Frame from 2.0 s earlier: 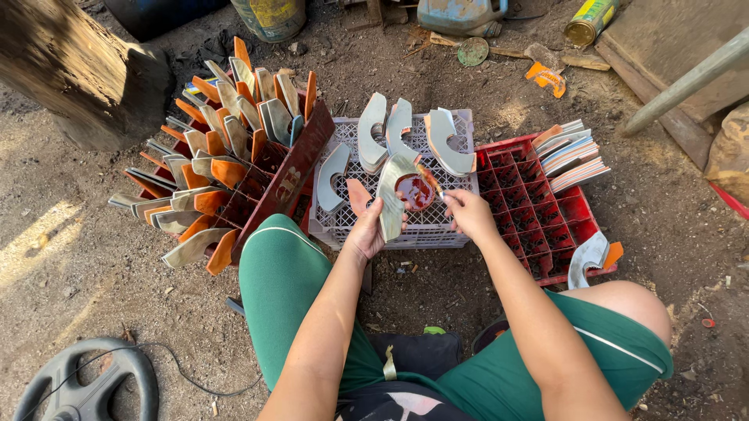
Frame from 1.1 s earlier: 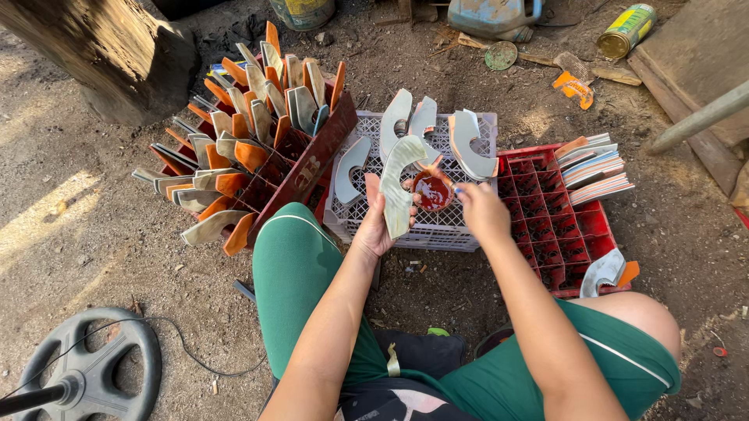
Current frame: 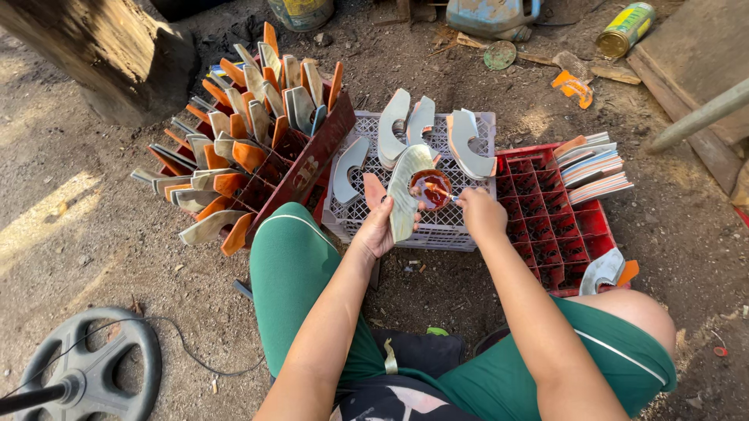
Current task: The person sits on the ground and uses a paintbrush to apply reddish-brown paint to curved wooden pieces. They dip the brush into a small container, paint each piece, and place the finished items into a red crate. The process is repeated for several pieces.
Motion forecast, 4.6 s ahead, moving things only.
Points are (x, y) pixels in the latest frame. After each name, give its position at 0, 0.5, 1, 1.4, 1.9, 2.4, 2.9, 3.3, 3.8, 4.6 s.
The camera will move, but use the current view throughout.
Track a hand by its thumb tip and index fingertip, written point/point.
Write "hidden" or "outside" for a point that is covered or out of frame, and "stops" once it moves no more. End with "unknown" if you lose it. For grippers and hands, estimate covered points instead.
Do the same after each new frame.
paint-stained toothbrush: (447, 195) (423, 194) (388, 186) (388, 186) hidden hidden hidden hidden hidden (413, 193)
grey-green curved piece: (403, 191) (382, 170) (278, 140) (251, 102) (262, 120) (269, 128) (265, 125) (264, 131) (261, 133) (269, 132)
left hand: (388, 194)/(412, 190) (374, 172)/(393, 168) (245, 151)/(242, 130) (231, 121)/(245, 111) (241, 134)/(269, 112) (250, 143)/(276, 122) (251, 147)/(267, 129) (249, 180)/(245, 163) (243, 171)/(246, 154) (381, 188)/(361, 190)
right hand: (461, 202)/(465, 203) (435, 199)/(443, 180) (367, 139)/(365, 126) (249, 75)/(250, 59) (233, 108)/(236, 97) (250, 114)/(253, 107) (250, 113)/(251, 107) (247, 115)/(252, 108) (240, 111)/(241, 103) (432, 201)/(442, 191)

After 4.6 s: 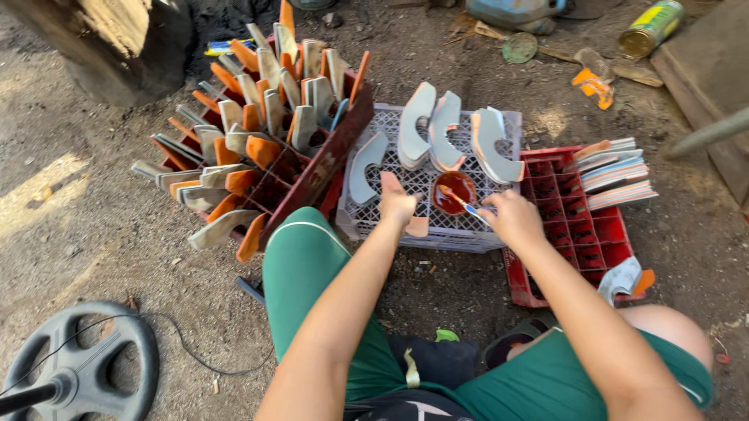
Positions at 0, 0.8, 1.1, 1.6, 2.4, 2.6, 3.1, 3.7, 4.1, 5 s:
paint-stained toothbrush: (465, 205) (482, 204) (481, 202) (508, 203) (498, 199) (507, 175) (473, 198) (498, 199) (538, 176) (525, 185)
salmon-orange curved piece: (396, 199) (398, 214) (416, 191) (422, 148) (424, 162) (425, 164) (449, 174) (445, 167) (433, 156) (435, 162)
left hand: (422, 193)/(400, 192) (408, 246)/(395, 240) (420, 233)/(411, 219) (418, 175)/(409, 158) (418, 182)/(417, 169) (412, 176)/(417, 172) (439, 183)/(443, 182) (432, 181)/(436, 176) (417, 171)/(423, 173) (420, 175)/(425, 175)
right hand: (478, 212)/(488, 202) (483, 222)/(494, 211) (490, 215)/(492, 210) (518, 218)/(523, 215) (503, 210)/(505, 205) (508, 201)/(508, 188) (484, 206)/(485, 199) (504, 210)/(498, 205) (534, 199)/(537, 184) (525, 200)/(528, 184)

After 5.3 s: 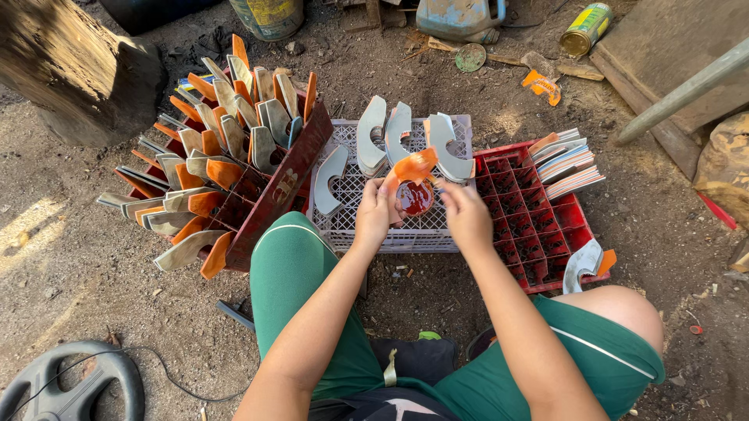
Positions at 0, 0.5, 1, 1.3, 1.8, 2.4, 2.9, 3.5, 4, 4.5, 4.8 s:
paint-stained toothbrush: (434, 180) (455, 175) (436, 183) (435, 193) (436, 185) (433, 189) (432, 198) (421, 196) (446, 183) (433, 191) (445, 186)
salmon-orange curved piece: (404, 173) (396, 162) (398, 164) (402, 166) (407, 174) (405, 175) (391, 164) (402, 175) (413, 186) (421, 186) (416, 182)
left hand: (385, 185)/(392, 183) (370, 179)/(378, 181) (371, 179)/(379, 185) (366, 178)/(382, 181) (379, 181)/(393, 190) (376, 183)/(391, 192) (372, 176)/(382, 187) (382, 207)/(381, 185) (384, 208)/(391, 186) (390, 210)/(398, 188) (393, 210)/(396, 187)
right hand: (448, 197)/(444, 186) (461, 194)/(462, 179) (452, 203)/(447, 191) (451, 209)/(447, 201) (445, 202)/(439, 190) (452, 206)/(448, 194) (442, 208)/(442, 197) (438, 208)/(437, 199) (450, 200)/(451, 195) (443, 207)/(442, 198) (453, 202)/(453, 197)

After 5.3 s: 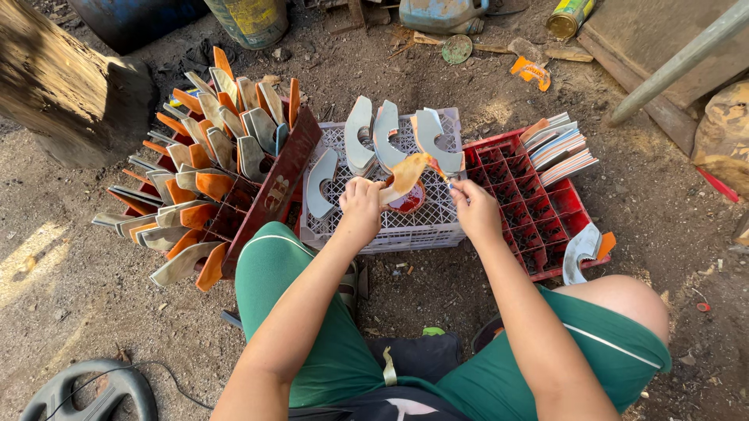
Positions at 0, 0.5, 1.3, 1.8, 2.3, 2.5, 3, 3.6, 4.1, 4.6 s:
paint-stained toothbrush: (445, 177) (437, 181) (429, 192) (408, 203) (447, 179) (447, 187) (474, 161) (461, 158) (432, 188) (416, 205)
salmon-orange curved piece: (403, 178) (400, 176) (401, 180) (389, 174) (381, 159) (392, 161) (418, 170) (414, 200) (402, 184) (400, 186)
left hand: (384, 210)/(382, 182) (381, 205)/(369, 162) (384, 208)/(371, 166) (377, 204)/(356, 164) (368, 179)/(386, 177) (382, 181)/(402, 177) (396, 200)/(379, 158) (384, 215)/(391, 199) (378, 214)/(378, 200) (377, 213)/(378, 201)
right hand: (455, 189)/(456, 181) (444, 197)/(443, 191) (439, 204)/(439, 198) (427, 215)/(423, 207) (457, 191)/(435, 200) (432, 199)/(423, 206) (459, 182)/(457, 183) (456, 176)/(457, 189) (440, 202)/(441, 195) (434, 211)/(432, 204)

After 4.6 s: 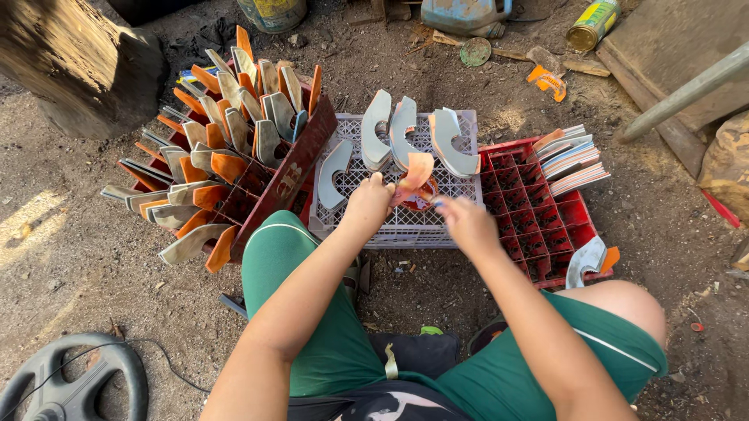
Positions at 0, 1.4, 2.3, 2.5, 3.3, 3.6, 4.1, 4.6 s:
paint-stained toothbrush: (428, 199) (448, 192) (460, 187) (442, 196) (462, 213) (468, 160) (435, 191) (457, 172)
salmon-orange curved piece: (413, 179) (417, 194) (410, 187) (404, 189) (376, 178) (399, 185) (410, 191) (411, 190)
left hand: (387, 204)/(389, 193) (386, 206)/(391, 202) (380, 205)/(382, 201) (376, 205)/(380, 179) (370, 171)/(382, 174) (383, 181)/(408, 182) (396, 184)/(417, 189) (398, 187)/(417, 187)
right hand: (445, 207)/(443, 200) (451, 201)/(455, 197) (465, 199)/(471, 196) (456, 207)/(460, 206) (475, 221)/(481, 216) (480, 183)/(484, 172) (448, 196)/(449, 188) (459, 191)/(461, 184)

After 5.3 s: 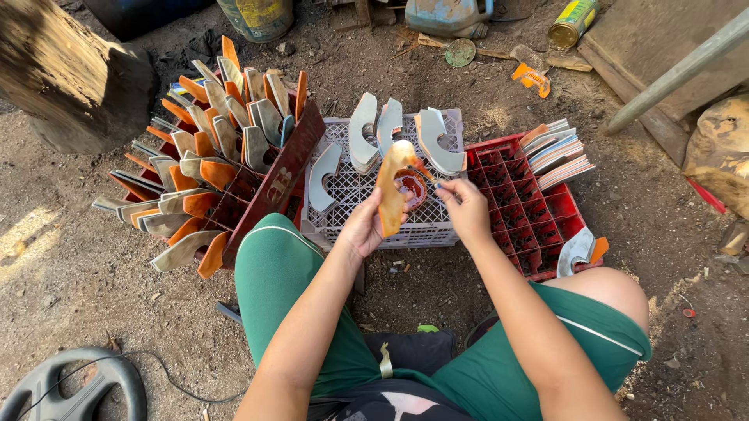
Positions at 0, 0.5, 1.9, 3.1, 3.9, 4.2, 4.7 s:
paint-stained toothbrush: (431, 178) (456, 165) (454, 176) (432, 185) (443, 170) (446, 171) (412, 194)
salmon-orange curved piece: (391, 188) (395, 188) (395, 191) (397, 193) (395, 195) (387, 190) (372, 184)
left hand: (378, 186)/(398, 185) (380, 188)/(401, 188) (378, 189)/(401, 191) (382, 189)/(405, 191) (381, 191)/(400, 191) (370, 188)/(393, 182) (361, 186)/(380, 185)
right hand: (442, 189)/(445, 182) (460, 182)/(460, 175) (457, 184)/(458, 178) (451, 191)/(451, 183) (447, 188)/(449, 181) (451, 189)/(455, 180) (425, 190)/(428, 192)

